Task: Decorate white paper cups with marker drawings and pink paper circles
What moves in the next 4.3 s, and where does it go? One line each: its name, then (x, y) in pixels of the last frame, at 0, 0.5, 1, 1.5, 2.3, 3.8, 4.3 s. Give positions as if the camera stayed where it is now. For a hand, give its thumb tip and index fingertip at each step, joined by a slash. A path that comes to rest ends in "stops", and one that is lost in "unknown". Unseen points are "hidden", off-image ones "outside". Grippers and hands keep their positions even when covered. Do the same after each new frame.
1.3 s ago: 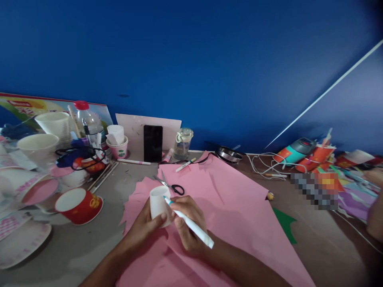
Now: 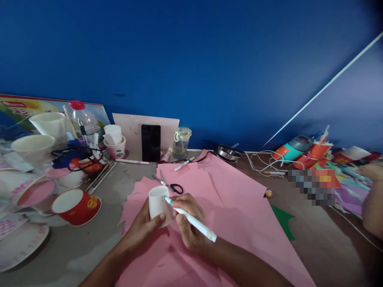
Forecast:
white marker with teal band: (191, 219) (190, 218) (193, 212) (194, 212) (194, 213) (193, 211) (190, 218)
right hand: (181, 216)/(172, 206) (180, 216)/(171, 205) (184, 209)/(174, 201) (185, 208)/(175, 199) (185, 210)/(175, 203) (184, 208)/(175, 202) (179, 216)/(170, 206)

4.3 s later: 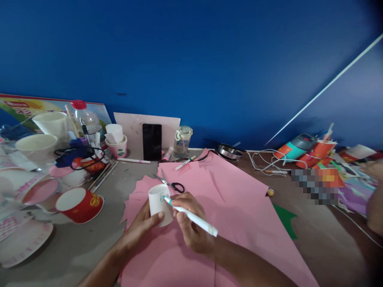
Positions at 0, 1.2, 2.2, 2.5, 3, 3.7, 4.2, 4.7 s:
small white paper cup: (160, 204) (160, 201) (160, 194) stops
white marker with teal band: (191, 216) (192, 207) (195, 200) (192, 210) (189, 215) stops
left hand: (164, 210)/(168, 195) (161, 208)/(165, 191) (164, 204)/(164, 188) (162, 204)/(164, 190) (159, 205)/(162, 195) stops
right hand: (181, 214)/(172, 205) (183, 201)/(180, 188) (186, 196)/(186, 183) (185, 211)/(174, 198) (180, 213)/(170, 206) (179, 212)/(169, 204) (178, 212)/(169, 204) (180, 213)/(170, 208)

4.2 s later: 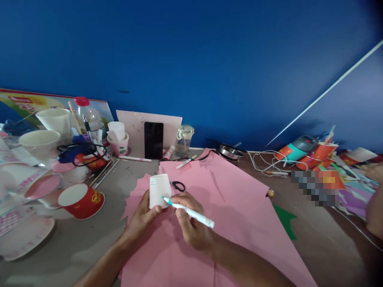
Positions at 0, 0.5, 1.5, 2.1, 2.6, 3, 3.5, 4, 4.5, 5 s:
small white paper cup: (160, 191) (160, 191) (160, 191) (159, 190) (156, 188) (156, 187) (155, 189) (160, 195) (145, 186) (144, 189)
white marker with teal band: (189, 211) (191, 213) (195, 203) (195, 200) (196, 199) (199, 194) (195, 189) (179, 199) (190, 184) (187, 188)
translucent marker cap: (182, 202) (182, 202) (182, 202) (182, 202) (182, 202) (182, 202) (182, 202) (181, 192) (181, 185) (178, 186)
left hand: (160, 203)/(164, 193) (160, 202)/(163, 195) (159, 201)/(167, 194) (154, 199)/(166, 193) (151, 197)/(164, 196) (150, 196)/(163, 193) (160, 198)/(160, 186) (169, 204)/(160, 189) (158, 192)/(143, 181) unknown
right hand: (179, 209)/(171, 202) (181, 210)/(171, 205) (186, 198)/(178, 194) (187, 196)/(179, 193) (189, 195)/(179, 198) (194, 191)/(187, 180) (188, 185)/(184, 173) (180, 212)/(175, 198) (186, 191)/(181, 179) (184, 191)/(178, 182)

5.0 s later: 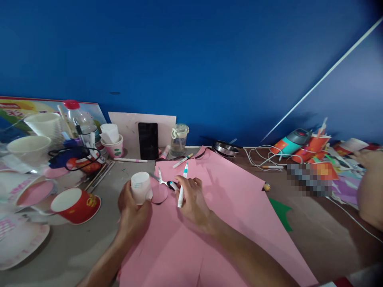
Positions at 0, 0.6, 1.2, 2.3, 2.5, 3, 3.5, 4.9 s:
white marker with teal band: (183, 187) (178, 204) (181, 215) (176, 235) (174, 234) (175, 231) (176, 232) (183, 199)
translucent marker cap: (173, 185) (164, 202) (159, 205) (159, 207) (158, 206) (158, 206) (159, 207) (175, 174)
right hand: (180, 190)/(174, 181) (171, 207)/(167, 196) (177, 225)/(165, 202) (166, 227)/(162, 224) (165, 225)/(160, 222) (167, 221)/(161, 222) (168, 223)/(162, 224) (177, 195)/(173, 189)

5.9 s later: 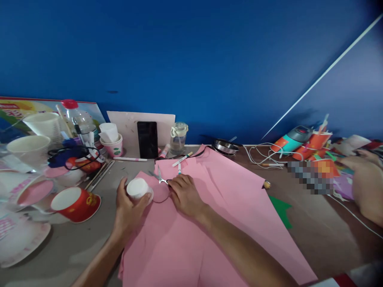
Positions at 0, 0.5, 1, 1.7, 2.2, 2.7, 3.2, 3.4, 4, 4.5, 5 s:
small white paper cup: (139, 191) (140, 191) (146, 194) (154, 198) (151, 202) (150, 202) (159, 205) (160, 205) (160, 208) (140, 196) (141, 196)
white marker with teal band: (180, 174) (180, 174) (180, 174) (180, 174) (180, 174) (181, 183) (193, 170) (188, 184) (182, 182) (173, 191) (168, 203)
translucent marker cap: (180, 167) (180, 167) (180, 167) (180, 167) (180, 167) (177, 172) (172, 168) (171, 201) (189, 165) (179, 174) (174, 183)
pink paper circle: (160, 193) (160, 193) (159, 194) (164, 193) (165, 191) (168, 191) stops
right hand: (171, 192)/(165, 184) (166, 198)/(157, 187) (164, 196)/(160, 192) (167, 195)/(163, 187) (172, 187)/(169, 182) (183, 189)/(181, 180) (195, 178)/(188, 169) (193, 176)/(186, 181) (184, 188)/(174, 180) (174, 201)/(165, 194) (170, 214)/(162, 203)

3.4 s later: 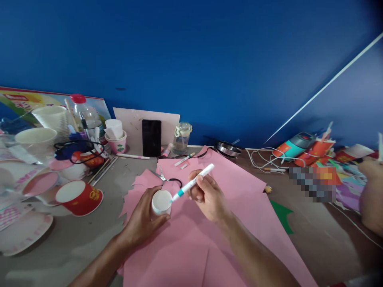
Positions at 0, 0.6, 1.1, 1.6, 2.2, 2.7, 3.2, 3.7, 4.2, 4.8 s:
small white paper cup: (162, 203) (162, 206) (142, 193) (143, 193) (150, 191) (151, 191) (144, 190) (148, 194) (157, 203) (157, 203)
white marker with teal band: (193, 183) (185, 181) (175, 190) (169, 201) (177, 170) (141, 159) (161, 157) (159, 164) (154, 172) (151, 173)
translucent marker cap: (175, 199) (192, 165) (182, 174) (176, 182) (183, 158) (149, 147) (168, 148) (164, 150) (157, 158) (154, 157)
left hand: (164, 211)/(161, 188) (167, 212)/(165, 193) (146, 193)/(138, 181) (148, 192)/(139, 181) (155, 195)/(148, 182) (154, 196)/(148, 183) (151, 192)/(144, 181) (153, 194)/(146, 179) (159, 201)/(158, 184) (160, 203)/(159, 187)
right hand: (198, 176)/(190, 180) (186, 187)/(176, 179) (175, 199)/(167, 192) (171, 212)/(163, 201) (178, 175)/(168, 166) (142, 162)/(134, 159) (160, 161)/(154, 156) (160, 173)/(153, 164) (155, 186)/(143, 175) (185, 169)/(177, 166)

